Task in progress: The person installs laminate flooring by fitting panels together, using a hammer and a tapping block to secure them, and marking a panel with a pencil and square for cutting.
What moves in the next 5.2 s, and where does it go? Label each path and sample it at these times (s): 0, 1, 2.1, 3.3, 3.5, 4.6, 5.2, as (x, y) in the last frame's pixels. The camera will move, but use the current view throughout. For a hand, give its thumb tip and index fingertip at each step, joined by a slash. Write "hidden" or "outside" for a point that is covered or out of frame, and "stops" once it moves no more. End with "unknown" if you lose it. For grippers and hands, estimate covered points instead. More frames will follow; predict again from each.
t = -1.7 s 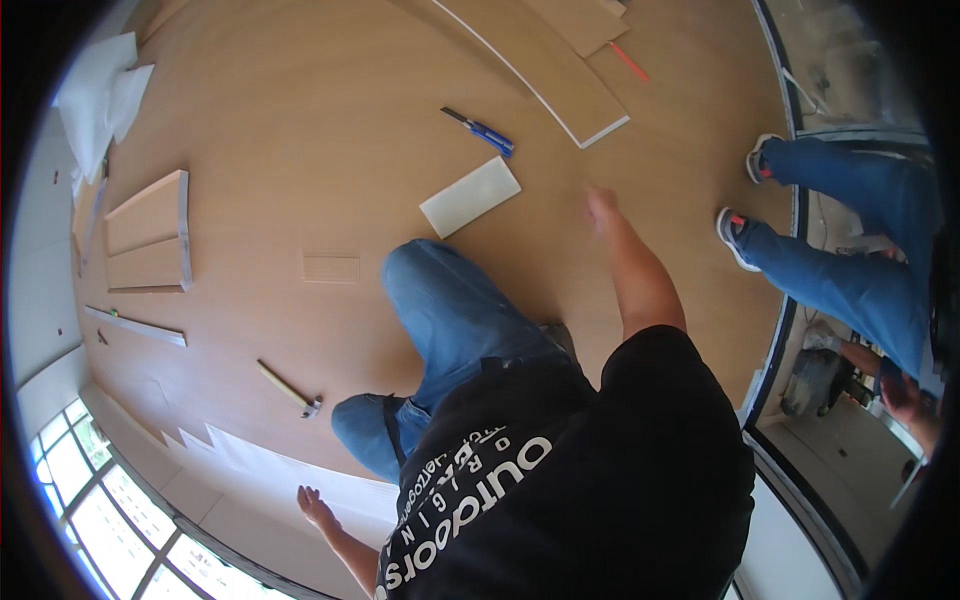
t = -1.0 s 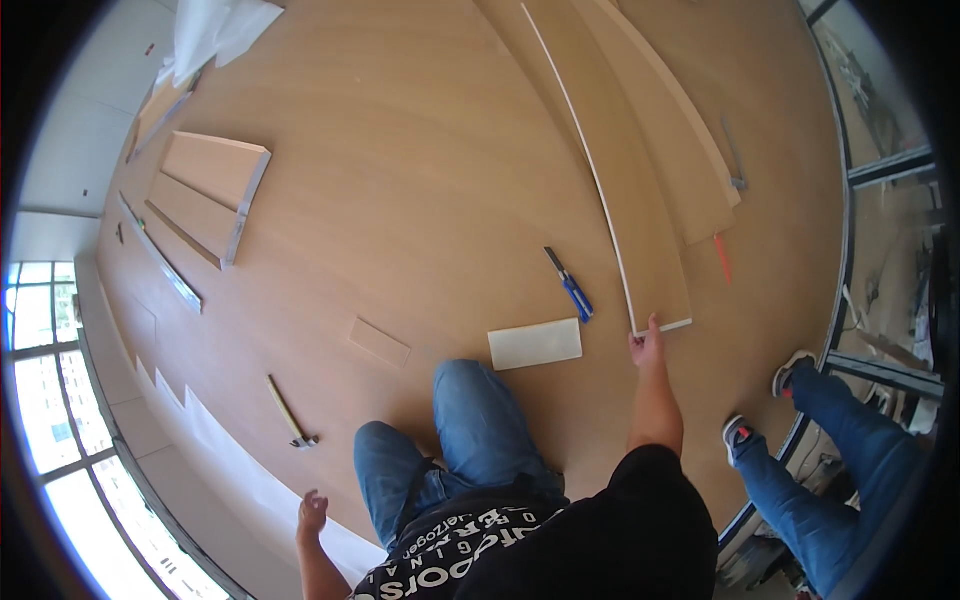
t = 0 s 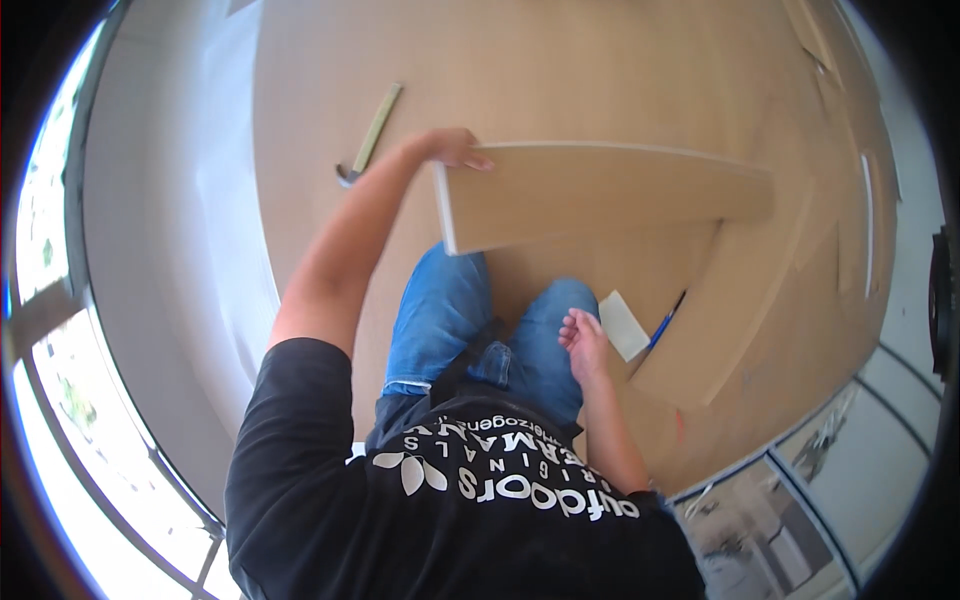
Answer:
long laminate plank: (615, 192) (581, 150) stops
small laminate piece: (562, 216) (562, 216) (487, 198) (300, 319) (308, 302) hidden hidden
white tapping block: (621, 325) (621, 325) (586, 319) (399, 211) (364, 231) (350, 251) (350, 251)
blue utility knife: (665, 322) (665, 322) (653, 303) (442, 162) (386, 179) (467, 246) (467, 246)
red pencil: (681, 421) (681, 421) (681, 421) (681, 421) (681, 421) (681, 421) (724, 415)
left hand: (488, 173)/(466, 154) (524, 208)/(546, 204) (461, 223)/(434, 187) (333, 317)/(326, 331) (341, 308)/(337, 322) (455, 207)/(441, 205) (690, 296)/(702, 283)
right hand: (578, 310)/(567, 309) (601, 331)/(592, 330) (628, 317)/(644, 322) (440, 187)/(450, 188) (387, 206)/(401, 204) (652, 411)/(650, 413) (703, 411)/(700, 416)

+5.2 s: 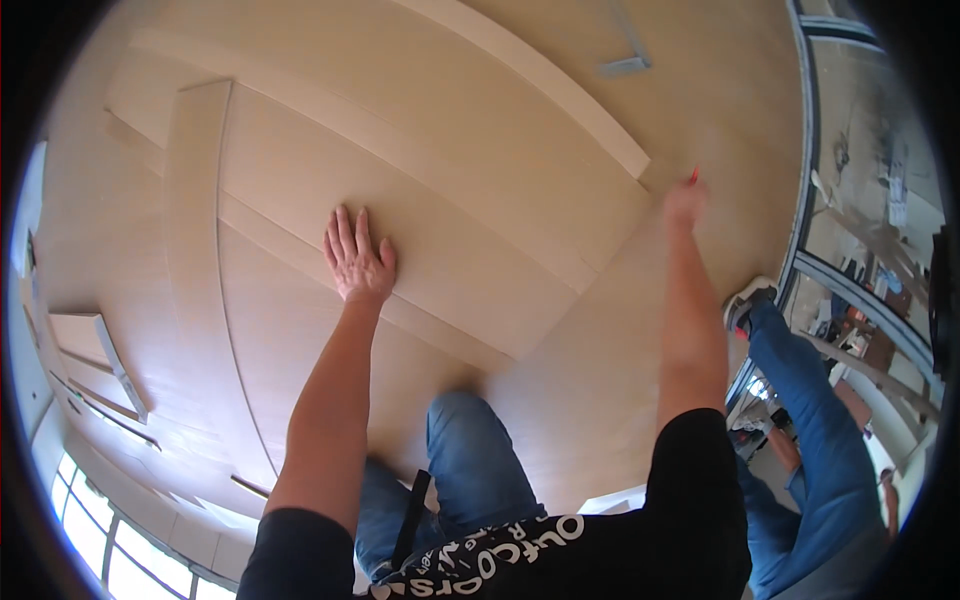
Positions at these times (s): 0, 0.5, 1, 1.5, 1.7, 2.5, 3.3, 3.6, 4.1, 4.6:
small laminate piece: hidden hidden hidden hidden hidden (363, 512) (346, 511) (359, 504) (406, 547) (535, 566)
red pencil: (693, 178) (640, 66) (543, 380) (511, 415) (448, 455) (341, 422) (338, 491) (364, 511) (404, 539) (516, 561)
metal try square: (630, 45) (640, 39) (535, 373) (447, 542) (388, 557) (331, 494) hidden hidden hidden hidden
left hand: (380, 240)/(357, 210) (384, 237)/(366, 204) (306, 333)/(279, 294) unknown
right hand: (675, 174)/(682, 182) (624, 69)/(643, 74) (542, 389)/(564, 368) (495, 450)/(522, 418) (445, 480)/(445, 463) (345, 445)/(326, 424) (349, 502)/(342, 489) (356, 496)/(348, 493) (406, 542)/(405, 542) (533, 570)/(532, 565)

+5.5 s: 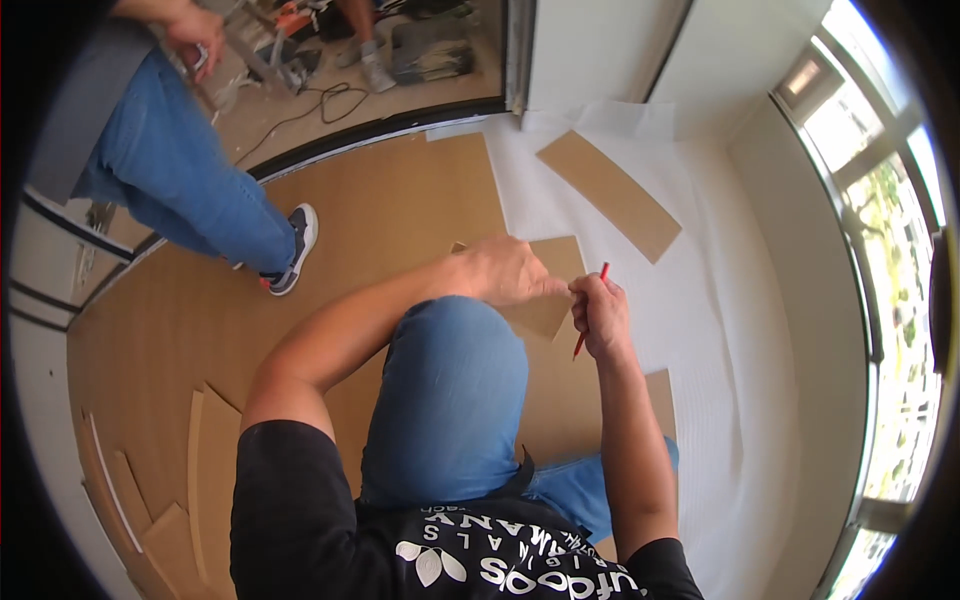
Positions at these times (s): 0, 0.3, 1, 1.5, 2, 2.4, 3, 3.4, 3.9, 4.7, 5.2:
small laminate piece: (531, 309) (482, 277) (477, 259) (477, 259) (477, 259) (456, 196) (457, 142) (456, 140) (456, 143) stops
red pencil: (591, 310) (567, 341) (578, 306) (581, 313) (583, 311) (583, 312) (584, 312) (585, 312) (554, 256) (492, 148) (489, 153)
left hand: (565, 285)/(526, 292) (500, 253)/(480, 264) (510, 152)/(504, 140) (529, 142)/(520, 126) (481, 219)/(485, 194) (447, 196)/(449, 182) (453, 161)/(449, 146) stops
right hand: (582, 279)/(579, 291) (568, 300)/(556, 321) (572, 281)/(566, 299) (576, 292)/(571, 310) (577, 290)/(573, 309) (580, 288)/(575, 308) (580, 289)/(576, 308) (581, 291)/(576, 311) (565, 237)/(545, 250) (500, 141)/(493, 147) (483, 142)/(488, 144)

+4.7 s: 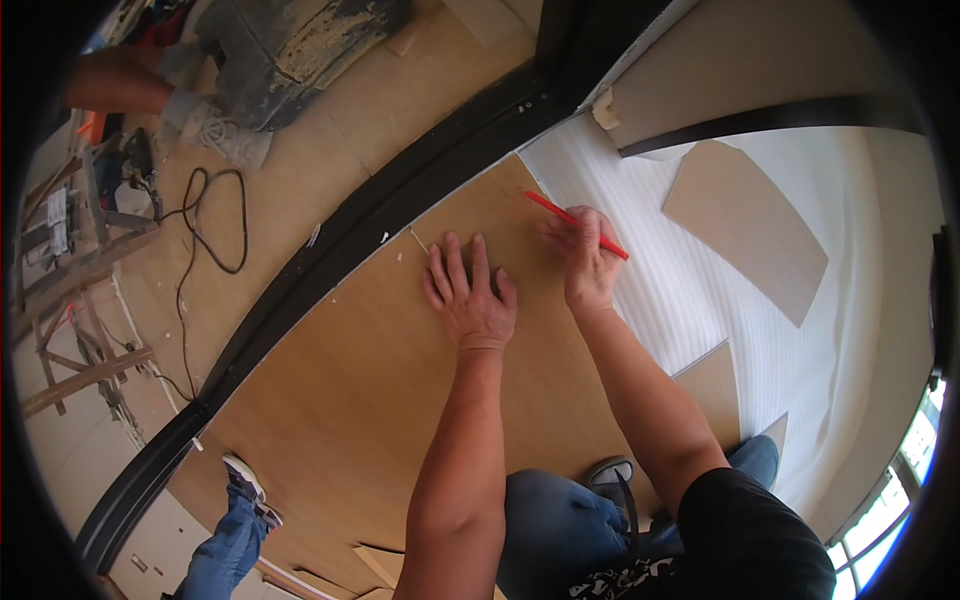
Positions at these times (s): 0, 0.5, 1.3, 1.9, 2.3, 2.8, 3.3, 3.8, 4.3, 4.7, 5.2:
small laminate piece: (473, 206) (478, 205) (477, 204) (477, 203) (475, 206) (484, 203) (500, 333) (541, 352) (582, 358) (610, 380) (608, 397)
red pencil: (576, 225) (575, 240) (570, 240) (569, 240) (566, 241) (616, 405) (774, 478) (702, 523) (632, 587) (636, 563) (817, 500)
metal try square: hidden hidden hidden hidden hidden hidden hidden (629, 575) (629, 575) (664, 567) (827, 534)
right hand: (592, 210)/(571, 210) (550, 211)/(559, 207) (550, 212)/(556, 207) (547, 215)/(555, 209) (547, 215)/(554, 210) (595, 387)/(593, 382) (780, 461)/(781, 457) (705, 519)/(710, 518) (637, 577)/(636, 584) (635, 555)/(639, 554) (823, 493)/(838, 486)

